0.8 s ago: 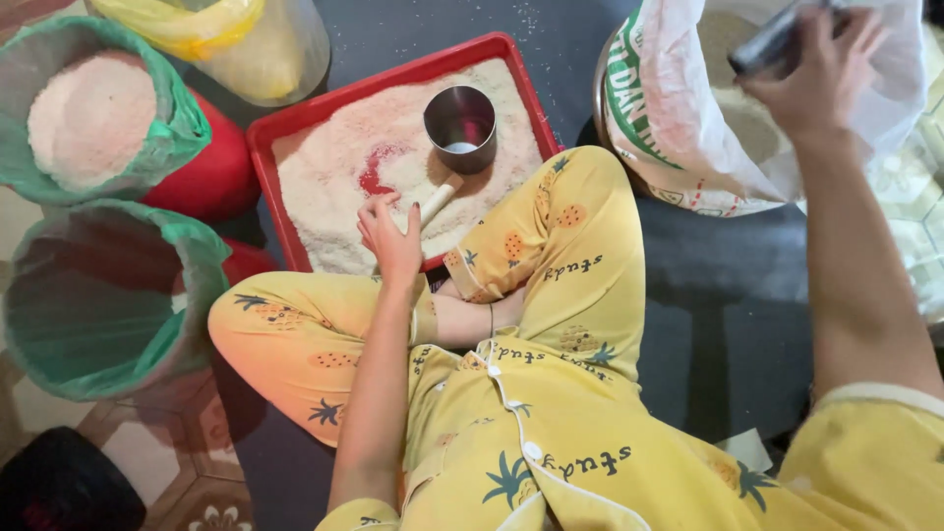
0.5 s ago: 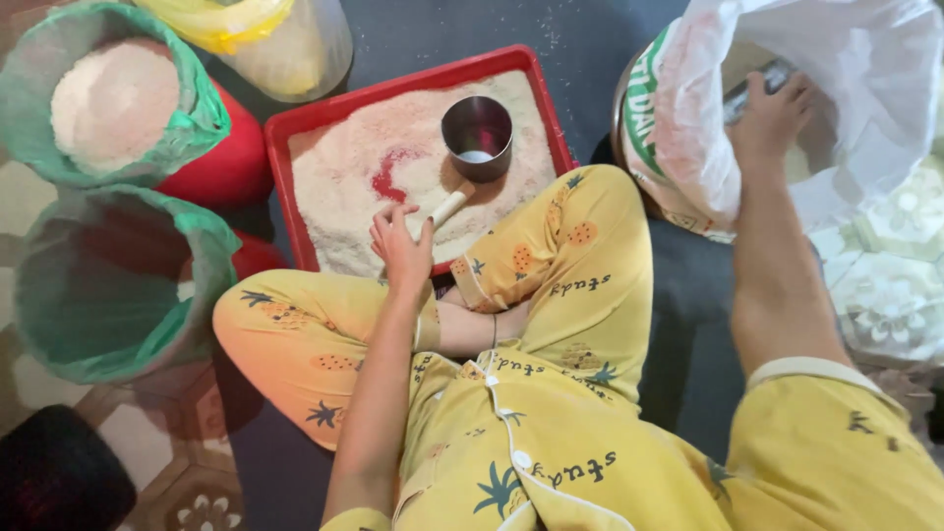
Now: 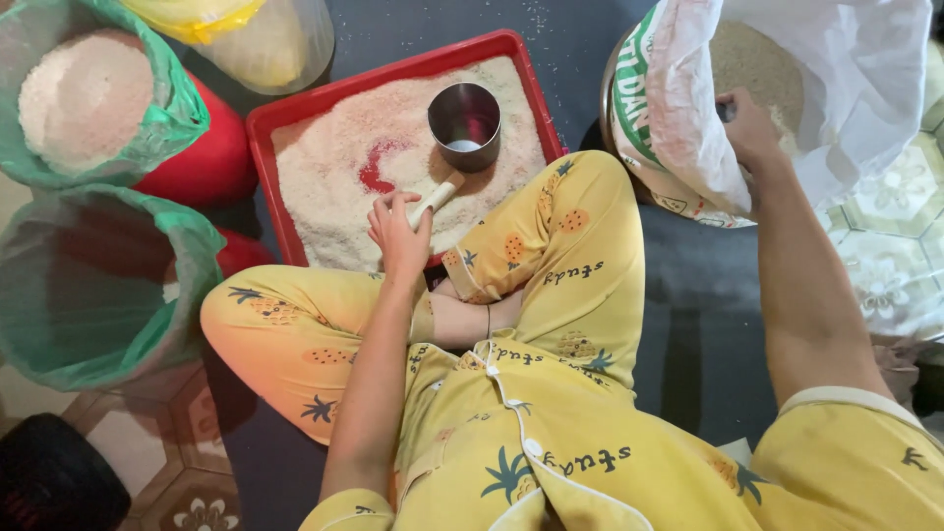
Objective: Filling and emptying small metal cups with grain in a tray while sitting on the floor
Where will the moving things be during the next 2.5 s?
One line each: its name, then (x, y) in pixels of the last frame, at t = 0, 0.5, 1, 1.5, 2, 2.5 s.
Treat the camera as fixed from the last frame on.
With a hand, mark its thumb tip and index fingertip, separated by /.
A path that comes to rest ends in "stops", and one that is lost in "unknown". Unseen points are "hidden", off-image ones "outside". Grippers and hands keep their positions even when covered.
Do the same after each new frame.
small metal scooping cup: (726, 112) (736, 90) (765, 30) (513, 47) (389, 63) (394, 81)
left hand: (430, 215)/(420, 198) (429, 219)/(419, 203) (434, 224)/(418, 212) (436, 230)/(419, 215) (448, 230)/(424, 219) (449, 230)/(436, 212)
right hand: (698, 124)/(718, 101) (759, 87)/(727, 84) outside (554, 6)/outside (371, 87)/(378, 18) (414, 127)/(369, 92)

